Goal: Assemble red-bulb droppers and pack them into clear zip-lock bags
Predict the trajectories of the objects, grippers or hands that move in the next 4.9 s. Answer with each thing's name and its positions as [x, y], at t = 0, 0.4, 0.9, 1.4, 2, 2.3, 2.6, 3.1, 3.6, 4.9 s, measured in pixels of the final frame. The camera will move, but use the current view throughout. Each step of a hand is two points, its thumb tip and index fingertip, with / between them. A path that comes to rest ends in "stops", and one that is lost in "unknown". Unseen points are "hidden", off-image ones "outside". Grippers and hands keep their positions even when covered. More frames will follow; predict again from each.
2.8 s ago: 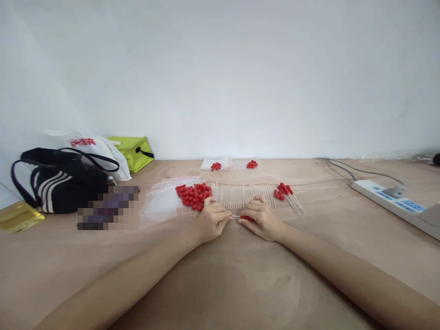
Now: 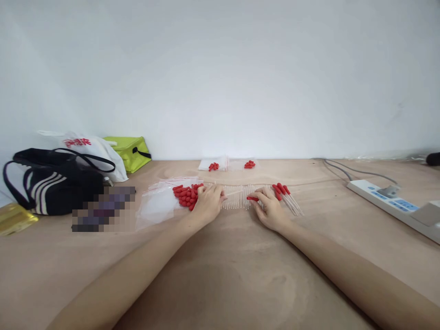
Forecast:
red rubber bulb: [252, 198] [248, 207] [247, 208] [247, 210] [248, 215] [250, 214] [248, 219] [252, 197] [280, 181] hidden
clear glass dropper tube: [231, 195] [229, 206] [232, 208] [233, 210] [235, 213] [235, 214] [233, 218] [238, 206] [286, 198] hidden
left hand: [224, 197]/[223, 199] [220, 205]/[224, 207] [223, 208]/[228, 208] [225, 210]/[232, 211] [225, 213]/[233, 215] [227, 213]/[227, 216] [226, 217]/[225, 222] [231, 216]/[233, 214] [229, 215]/[232, 211] [215, 191]/[212, 189]
right hand: [254, 202]/[247, 199] [249, 211]/[245, 209] [247, 211]/[241, 208] [246, 213]/[240, 211] [243, 218]/[241, 217] [246, 217]/[245, 217] [243, 223]/[243, 222] [245, 203]/[246, 194] [281, 185]/[285, 173] [249, 212]/[251, 212]

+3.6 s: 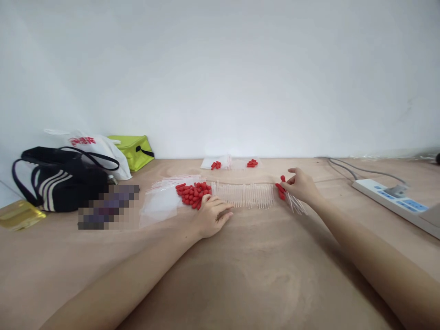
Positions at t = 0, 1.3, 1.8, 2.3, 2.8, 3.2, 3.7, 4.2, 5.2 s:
red rubber bulb: hidden [252, 206] [250, 209] [251, 208] [245, 211] [246, 213] [247, 216] [252, 212] [251, 203]
clear glass dropper tube: hidden hidden [214, 181] [225, 194] [233, 211] [235, 213] [236, 215] [237, 213] [236, 208]
left hand: [232, 213]/[235, 210] [218, 190]/[214, 188] [221, 185]/[215, 177] [229, 190]/[231, 190] [230, 210]/[232, 212] [230, 213]/[235, 215] [232, 214]/[238, 217] [230, 214]/[232, 216] [231, 210]/[231, 214]
right hand: [284, 184]/[288, 171] [252, 211]/[253, 211] [250, 213]/[247, 210] [250, 210]/[246, 210] [245, 214]/[239, 213] [243, 216]/[238, 215] [244, 219]/[241, 220] [246, 217]/[246, 216] [246, 211]/[248, 204]

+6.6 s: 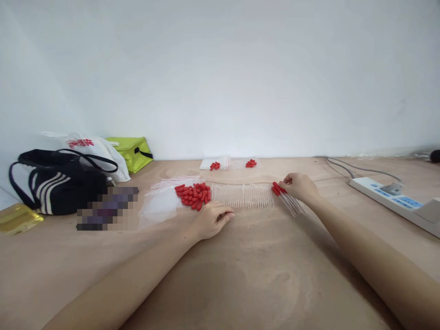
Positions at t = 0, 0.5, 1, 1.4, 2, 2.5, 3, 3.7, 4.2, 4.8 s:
red rubber bulb: hidden hidden [198, 193] [209, 188] [224, 210] [226, 207] [229, 214] [230, 214] [230, 216] [230, 220]
clear glass dropper tube: hidden hidden [272, 194] [250, 198] [244, 204] [241, 208] [241, 214] [242, 214] [241, 217] [243, 220]
left hand: [233, 215]/[235, 215] [224, 205]/[222, 208] [207, 192]/[201, 194] [213, 192]/[211, 192] [228, 213]/[224, 210] [229, 210]/[227, 204] [232, 215]/[235, 218] [233, 215]/[237, 215] [233, 217]/[236, 219] [237, 221]/[238, 223]
right hand: [281, 185]/[284, 187] [273, 194]/[277, 198] [272, 193]/[276, 200] [255, 205]/[250, 204] [255, 210]/[248, 210] [250, 213]/[244, 213] [250, 215]/[244, 217] [247, 218]/[242, 219] [248, 218]/[246, 224] [244, 219]/[251, 232]

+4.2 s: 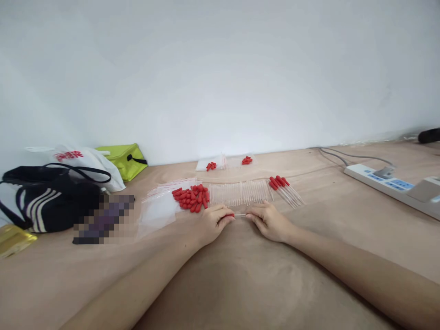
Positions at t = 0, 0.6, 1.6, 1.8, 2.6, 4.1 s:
red rubber bulb: [230, 215] [231, 220] [263, 171] [275, 176] hidden hidden
clear glass dropper tube: [241, 215] [243, 218] [275, 179] [286, 184] hidden hidden
red rubber bulb: hidden hidden hidden hidden [202, 197] [228, 208]
clear glass dropper tube: hidden hidden hidden hidden [269, 191] [250, 201]
left hand: [233, 216]/[236, 218] [237, 220]/[239, 222] [227, 216]/[226, 198] [226, 215]/[228, 208] [209, 199]/[205, 198] [230, 211]/[227, 211]
right hand: [248, 215]/[246, 222] [244, 217]/[252, 229] [274, 180]/[271, 183] [283, 182]/[282, 185] [272, 189]/[273, 191] [257, 206]/[254, 207]

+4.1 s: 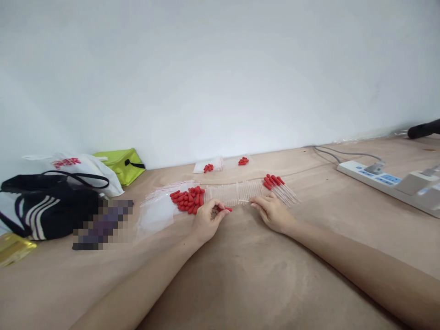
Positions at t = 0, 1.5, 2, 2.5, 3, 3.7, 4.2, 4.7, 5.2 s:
red rubber bulb: [225, 209] [229, 218] [229, 218] [268, 178] hidden hidden hidden hidden hidden
clear glass dropper tube: [246, 202] [240, 217] [239, 218] [279, 186] hidden hidden hidden hidden hidden
red rubber bulb: hidden hidden hidden hidden hidden [190, 192] [221, 203] [227, 207] [229, 214]
clear glass dropper tube: hidden hidden hidden hidden hidden [262, 191] [254, 198] [241, 207] [240, 213]
left hand: [228, 211]/[224, 212] [232, 219]/[234, 220] [234, 220]/[236, 221] [209, 201]/[207, 194] [211, 203]/[204, 196] [197, 189]/[195, 189] [222, 205]/[224, 204] [228, 208]/[232, 205] [231, 214]/[235, 217]
right hand: [254, 205]/[251, 207] [244, 217]/[246, 224] [240, 218]/[241, 226] [273, 183]/[273, 183] [267, 186]/[272, 189] [262, 189]/[265, 189] [261, 202]/[255, 202] [250, 210]/[246, 212] [250, 212]/[244, 216]

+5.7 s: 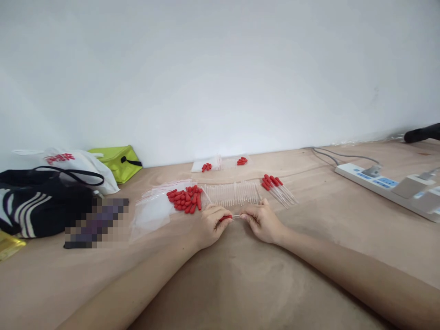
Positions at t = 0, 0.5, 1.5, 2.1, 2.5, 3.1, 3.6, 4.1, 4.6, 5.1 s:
red rubber bulb: [226, 217] [227, 218] [270, 178] hidden hidden hidden hidden hidden hidden hidden
clear glass dropper tube: [238, 216] [238, 217] [279, 188] hidden hidden hidden hidden hidden hidden hidden
red rubber bulb: hidden hidden hidden [189, 188] [189, 180] [221, 212] [223, 210] [225, 212] [225, 220] [227, 222]
clear glass dropper tube: hidden hidden hidden [258, 191] [256, 185] [241, 207] [239, 209] [237, 212] [238, 218] [238, 220]
left hand: [232, 219]/[233, 221] [233, 220]/[235, 222] [223, 213]/[220, 217] [197, 186]/[194, 184] [199, 179]/[197, 178] [226, 213]/[223, 209] [227, 213]/[229, 209] [227, 214]/[231, 214] [231, 220]/[234, 222] [232, 222]/[233, 224]
right hand: [243, 215]/[242, 223] [240, 216]/[239, 225] [271, 185]/[273, 189] [263, 192]/[261, 191] [262, 193]/[258, 190] [248, 212]/[245, 215] [245, 213]/[242, 215] [246, 214]/[241, 216] [245, 217]/[243, 222] [239, 219]/[239, 227]

